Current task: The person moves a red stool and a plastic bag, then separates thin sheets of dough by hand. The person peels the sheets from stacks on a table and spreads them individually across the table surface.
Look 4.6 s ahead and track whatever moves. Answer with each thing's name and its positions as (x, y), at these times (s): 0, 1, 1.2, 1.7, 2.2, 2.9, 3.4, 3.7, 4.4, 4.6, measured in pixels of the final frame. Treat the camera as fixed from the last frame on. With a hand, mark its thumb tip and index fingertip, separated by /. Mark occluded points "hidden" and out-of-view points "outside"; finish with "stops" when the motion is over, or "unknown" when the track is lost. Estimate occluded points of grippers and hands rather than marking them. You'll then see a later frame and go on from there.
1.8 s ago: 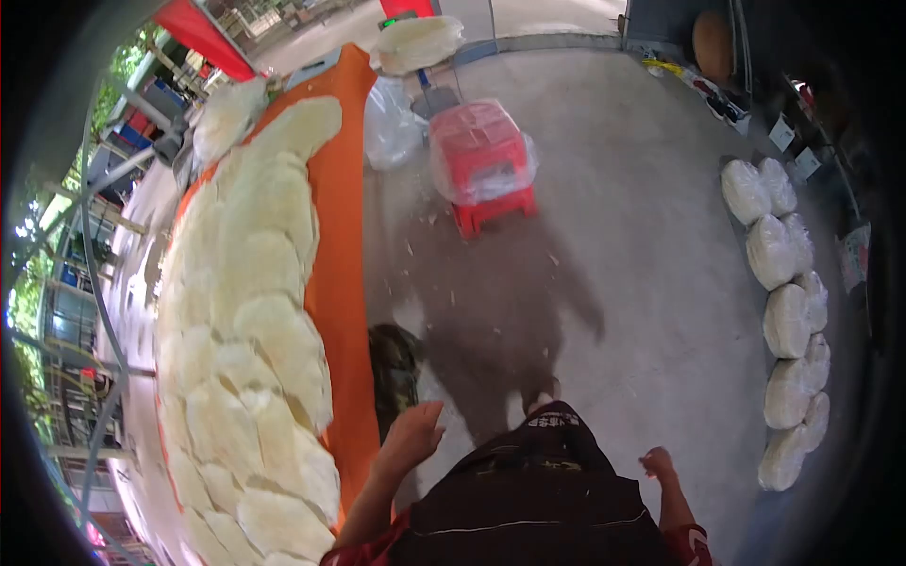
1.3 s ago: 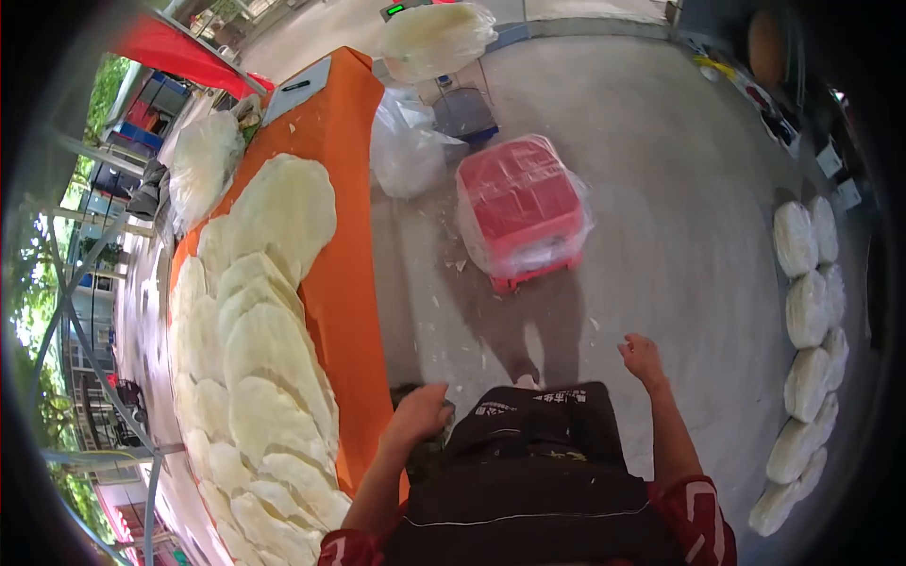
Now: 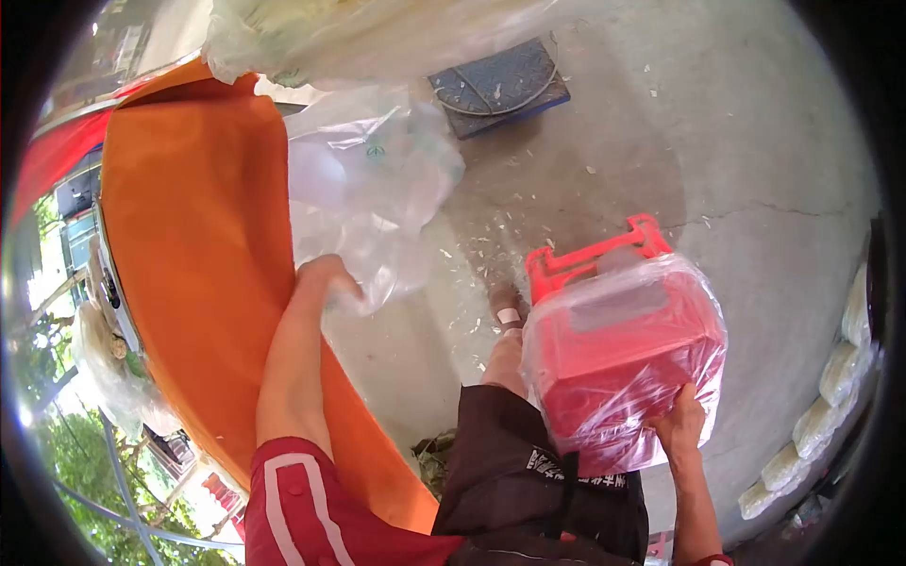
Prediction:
clear plastic bag: (368, 198) (392, 201) (401, 176) (401, 176) (401, 176) hidden hidden hidden hidden hidden
left hand: (354, 299)/(335, 275) (323, 200)/(306, 212) (457, 290)/(424, 275) outside outside outside unknown
right hand: (650, 423)/(681, 398) (647, 422)/(680, 397) (649, 425)/(681, 398) (729, 457)/(733, 458) (577, 559)/(581, 552) outside outside outside outside outside

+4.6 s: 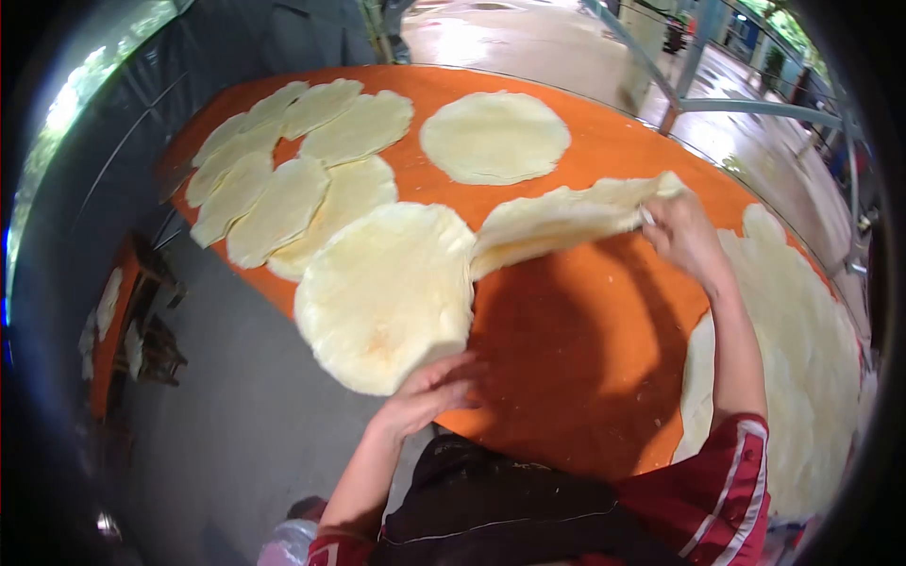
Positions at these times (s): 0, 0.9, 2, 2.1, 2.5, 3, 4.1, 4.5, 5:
stack of dough sheets: (573, 219) (593, 309) (558, 311) (556, 308) (526, 298) (542, 307) (550, 309) (518, 306) (540, 308)
thin dough sheet: hidden hidden hidden hidden (584, 319) (770, 243) (664, 178) stops
thin dough sheet: hidden hidden hidden hidden hidden hidden hidden (650, 306) (761, 177)
left hand: (463, 388)/(477, 359) (531, 314)/(548, 287) (488, 292)/(494, 282) (493, 290)/(497, 280) (490, 292)/(495, 279) (465, 297)/(469, 283) (492, 295)/(499, 271) (453, 301)/(462, 285) (448, 297)/(467, 278)
right hand: (644, 229)/(643, 231) (539, 328)/(574, 295) (672, 231)/(676, 222) (599, 273)/(607, 260) (607, 289)/(598, 288) (791, 141)/(793, 147) (501, 303)/(507, 291) (718, 291)/(717, 283) (725, 190)/(721, 178)

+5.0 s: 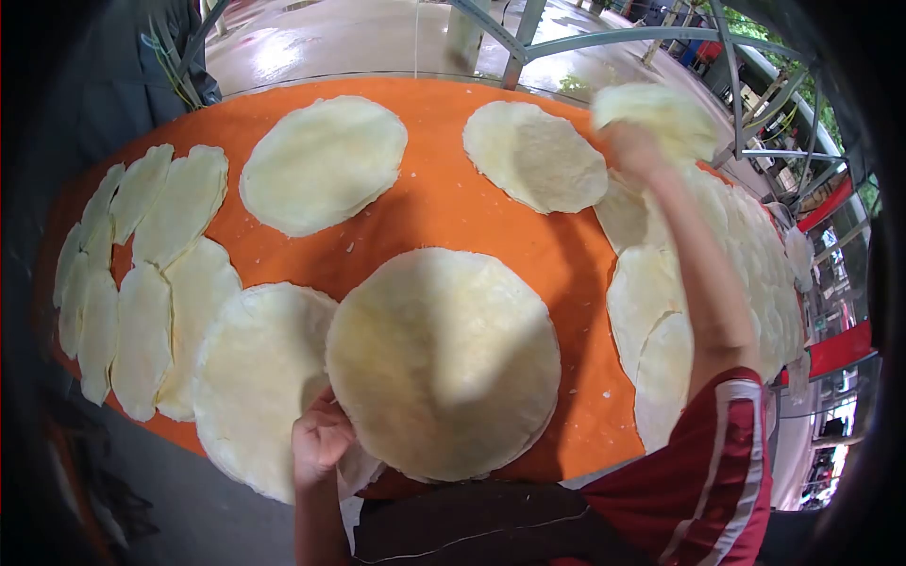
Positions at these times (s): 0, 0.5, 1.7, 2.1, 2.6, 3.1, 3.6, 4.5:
stack of dough sheets: (443, 364) (459, 367) (398, 386) (405, 409) (427, 439) (516, 528) (755, 478) (554, 425)
thin dough sheet: (654, 125) (534, 205) stops
thin dough sheet: hidden hidden (570, 344) (687, 292) (525, 412) (525, 412) (575, 357) (531, 290)
stack of dough sheets: (266, 385) (266, 385) (266, 385) (266, 385) (266, 385) (266, 385) (266, 385) (300, 388)
left hand: (343, 412)/(351, 375) (406, 401)/(389, 362) (313, 417)/(315, 404) (287, 431)/(293, 415) (290, 486)/(305, 445) (255, 466)/(246, 456) (507, 353)/(510, 344) (237, 471)/(234, 463)
right hand: (616, 152)/(607, 138) (480, 342)/(490, 290) (648, 293)/(633, 270) (732, 267)/(726, 232) (375, 502)/(376, 477) (650, 551)/(654, 540) (784, 452)/(789, 433) (525, 439)/(541, 405)

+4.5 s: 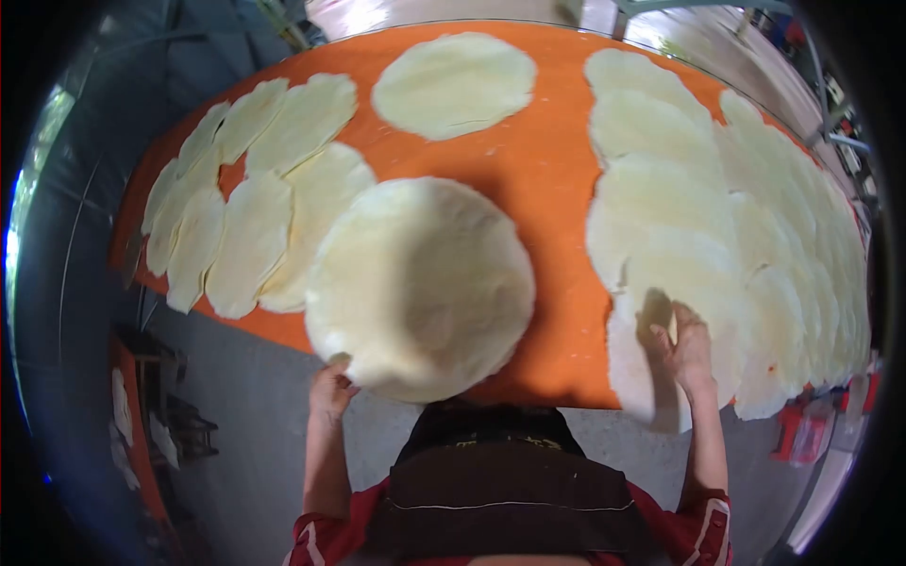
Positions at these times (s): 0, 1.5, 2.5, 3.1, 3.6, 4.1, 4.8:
stack of dough sheets: (420, 287) (382, 289) (479, 290) (498, 284) (441, 282) (467, 281) (541, 81)
thin dough sheet: hidden hidden hidden hidden (577, 259) (651, 240) (590, 315)
browned dough sheets: hidden hidden (299, 265) (299, 265) (299, 265) (379, 262) (354, 271)
left hand: (342, 360)/(339, 354) (332, 325)/(337, 310) (403, 317)/(417, 292) (431, 324)/(439, 296) (384, 286)/(392, 279) (304, 273)/(337, 263) (277, 332)/(260, 315)
right hand: (651, 335)/(668, 302) (359, 317)/(368, 309) (410, 363)/(440, 290) (442, 321)/(454, 284) (602, 255)/(614, 243) (672, 271)/(672, 251) (548, 7)/(539, 6)

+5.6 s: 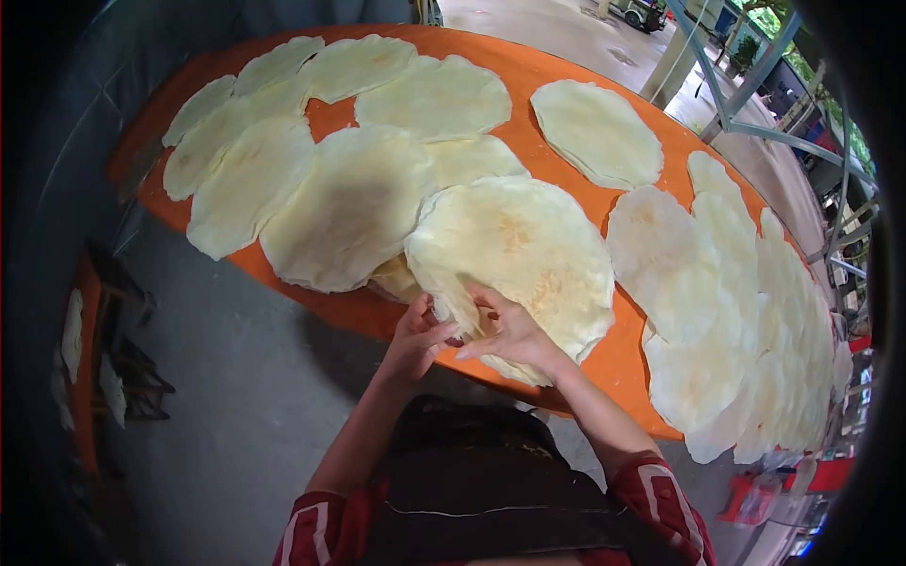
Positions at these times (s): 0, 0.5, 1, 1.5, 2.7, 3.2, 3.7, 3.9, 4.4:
browned dough sheets: (512, 276) (514, 272) (515, 268) (508, 269) (514, 218) (636, 108) (665, 181) stops
stack of dough sheets: (596, 133) (596, 133) (596, 133) (596, 133) (596, 133) (596, 133) (596, 133) (581, 122) (503, 177)
left hand: (453, 326)/(451, 292) (456, 314)/(451, 287) (458, 304)/(460, 284) (452, 313)/(456, 298) (443, 222)/(433, 200) (516, 174)/(502, 156) (425, 227)/(420, 217) (404, 224)/(402, 216) (458, 164)/(454, 169)
right hand: (463, 346)/(471, 288) (479, 319)/(480, 293) (474, 324)/(476, 283) (473, 320)/(472, 285) (650, 128)/(647, 116) (715, 86)/(712, 85) (622, 182)/(621, 162) (592, 163)/(590, 144) (489, 187)/(484, 157)

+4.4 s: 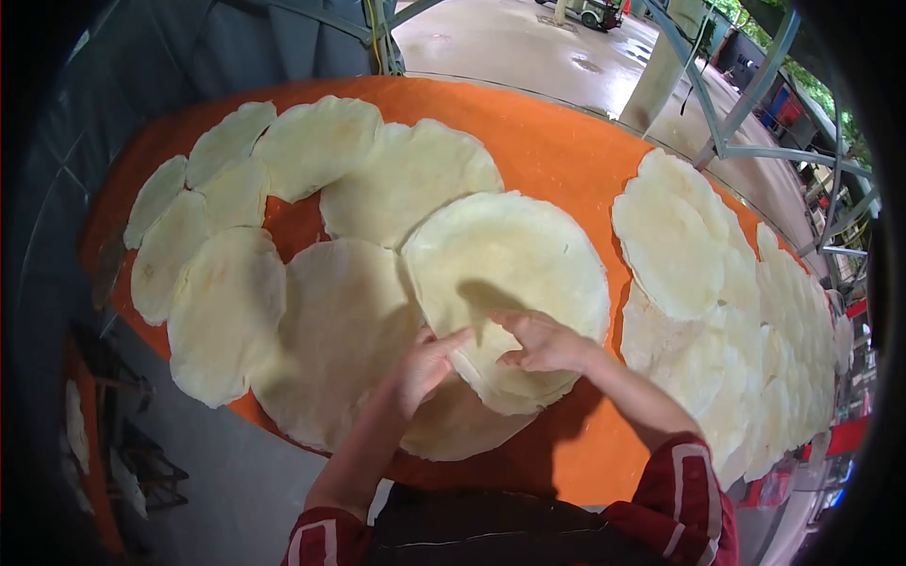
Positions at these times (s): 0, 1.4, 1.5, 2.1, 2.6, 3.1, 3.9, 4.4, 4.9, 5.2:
stack of dough sheets: (507, 297) (523, 280) (517, 282) (597, 248) stops
stack of dough sheets: (460, 424) (460, 424) (460, 424) (460, 424) (484, 346) (525, 416) stops
left hand: (465, 333)/(456, 316) (454, 313)/(471, 307) (460, 321)/(467, 312) (322, 426)/(293, 410) (303, 448)/(307, 446) (462, 488)/(480, 460) (466, 487)/(483, 459) (466, 493)/(490, 464) (476, 481)/(495, 454) (475, 455)/(482, 437)
right hand: (503, 357)/(492, 310) (498, 318)/(493, 305) (522, 307)/(521, 304) (573, 343)/(591, 311) (526, 386)/(524, 380) (576, 514)/(617, 491) (493, 491)/(495, 477) (500, 494)/(506, 484) (502, 480)/(510, 475) (482, 469)/(495, 457)

